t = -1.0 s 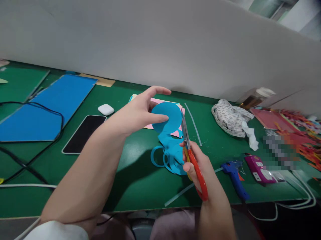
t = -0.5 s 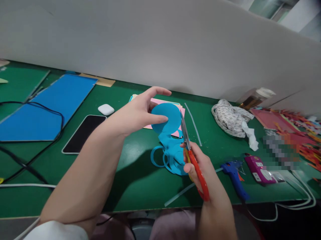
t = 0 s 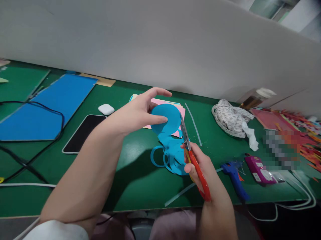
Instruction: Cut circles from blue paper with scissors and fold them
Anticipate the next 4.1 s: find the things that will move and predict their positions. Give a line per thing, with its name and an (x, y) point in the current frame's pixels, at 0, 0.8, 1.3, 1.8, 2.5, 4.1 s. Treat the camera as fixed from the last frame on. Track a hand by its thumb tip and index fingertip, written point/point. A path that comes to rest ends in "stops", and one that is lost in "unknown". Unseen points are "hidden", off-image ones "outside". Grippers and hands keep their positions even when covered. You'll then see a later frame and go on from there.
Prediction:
blue paper circle: (166, 119) (163, 119) (167, 120) (170, 127) (172, 128) (163, 133)
blue paper circle: (166, 119) (163, 119) (167, 120) (170, 127) (172, 128) (163, 133)
left hand: (168, 120)/(171, 97) (167, 120)/(170, 99) (168, 122)/(173, 100) (172, 127)/(179, 106) (173, 128)/(180, 107) (165, 132)/(177, 109)

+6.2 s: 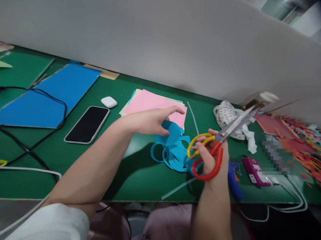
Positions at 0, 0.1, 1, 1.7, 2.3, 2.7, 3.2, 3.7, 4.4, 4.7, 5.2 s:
red and yellow scissors: (216, 142) (208, 141) (205, 141) (188, 143) (190, 143) stops
blue paper circle: (169, 131) (174, 137) (184, 132) (172, 98) (179, 105) (184, 114) (183, 112) (183, 113) (181, 112) (180, 112) (178, 112)
blue paper circle: (169, 131) (174, 137) (184, 132) (172, 98) (179, 105) (184, 114) (183, 112) (183, 113) (181, 112) (180, 112) (178, 112)
left hand: (167, 133)/(184, 115) (170, 139)/(188, 122) (184, 132)/(192, 116) (175, 98)/(167, 83) (181, 106)/(175, 90) (186, 113)/(182, 98) (185, 112)/(182, 97) (185, 113)/(182, 97) (183, 112)/(181, 96) stops
right hand: (197, 140)/(208, 132) (189, 140)/(201, 131) (190, 139)/(200, 134) (187, 159)/(177, 135) (189, 154)/(180, 130) (191, 151)/(182, 130) (188, 150)/(183, 130) (187, 148)/(182, 132) (186, 149)/(182, 134) (185, 150)/(182, 135) (185, 153)/(181, 137)

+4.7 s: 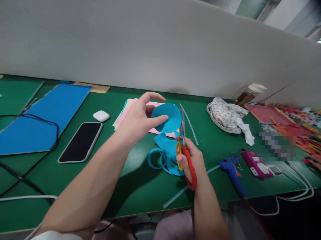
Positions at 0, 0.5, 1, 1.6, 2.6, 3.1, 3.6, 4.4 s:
red and yellow scissors: (184, 146) (184, 146) (185, 148) (185, 149) (185, 147) (201, 141) (201, 141) (195, 141)
blue paper circle: (167, 118) (165, 118) (162, 119) (162, 119) (166, 124) (182, 149) (183, 139) (168, 118)
blue paper circle: (167, 118) (165, 118) (162, 119) (162, 119) (166, 124) (182, 149) (183, 139) (168, 118)
left hand: (169, 118)/(165, 102) (167, 118)/(163, 101) (165, 119)/(163, 102) (164, 119)/(163, 102) (167, 123)/(167, 107) (183, 148)/(189, 133) (186, 137)/(185, 123) (170, 117)/(165, 101)
right hand: (175, 155)/(174, 139) (176, 158)/(174, 141) (176, 160)/(175, 144) (177, 160)/(176, 145) (183, 153)/(177, 141) (188, 144)/(192, 135) (188, 141)/(193, 135) (186, 139)/(189, 133)

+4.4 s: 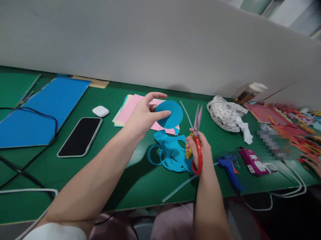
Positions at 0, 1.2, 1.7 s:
blue paper circle: (169, 114) (173, 138) (177, 138)
blue paper circle: (169, 114) (171, 139) (137, 138)
left hand: (171, 113)/(167, 97) (176, 139)/(178, 133) (146, 138)/(148, 134)
right hand: (187, 136)/(189, 130) (174, 141)/(177, 129) (176, 138)/(177, 130)

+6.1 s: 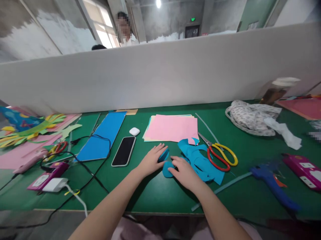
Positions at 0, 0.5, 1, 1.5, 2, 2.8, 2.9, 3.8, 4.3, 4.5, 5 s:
blue paper circle: (169, 169) (166, 169) (164, 161) (171, 156) (172, 152) (172, 151) (172, 151) (173, 150) (172, 150) (171, 151) (171, 154)
blue paper circle: (164, 155) (157, 152) (159, 143) (162, 148) hidden hidden hidden (161, 144) stops
left hand: (166, 161)/(167, 148) (159, 155)/(163, 146) (161, 142)/(161, 135) (163, 144)/(163, 139) (172, 148)/(172, 145) (173, 151)/(171, 142) (173, 151)/(171, 143) (173, 150)/(172, 145) (173, 151)/(171, 142) (172, 151)/(169, 141) (175, 155)/(173, 143)
right hand: (169, 168)/(170, 173) (166, 168)/(169, 171) (165, 161)/(169, 164) (172, 155)/(173, 147) (174, 161)/(172, 147) (177, 149)/(178, 151) (177, 149)/(178, 150) (175, 152)/(176, 146) (174, 151)/(176, 146) (174, 150)/(175, 147) (175, 151)/(175, 153)

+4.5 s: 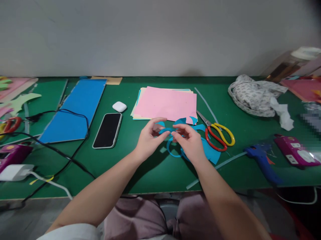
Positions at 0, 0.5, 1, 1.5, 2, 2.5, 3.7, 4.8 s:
blue paper circle: (168, 132) (168, 136) (170, 135) (170, 134) (169, 135) (175, 130) stops
left hand: (170, 132)/(165, 120) (173, 137)/(171, 122) (172, 134)/(167, 117) (172, 136)/(170, 120) (170, 136)/(171, 122) (171, 132)/(170, 131) (165, 128)/(165, 129) (166, 132)/(165, 131)
right hand: (172, 132)/(172, 127) (173, 133)/(172, 135) (175, 132)/(175, 135) (174, 135)/(174, 136) (172, 135)/(173, 138) (176, 129)/(177, 132) (175, 130)/(177, 133) (175, 131)/(176, 136)

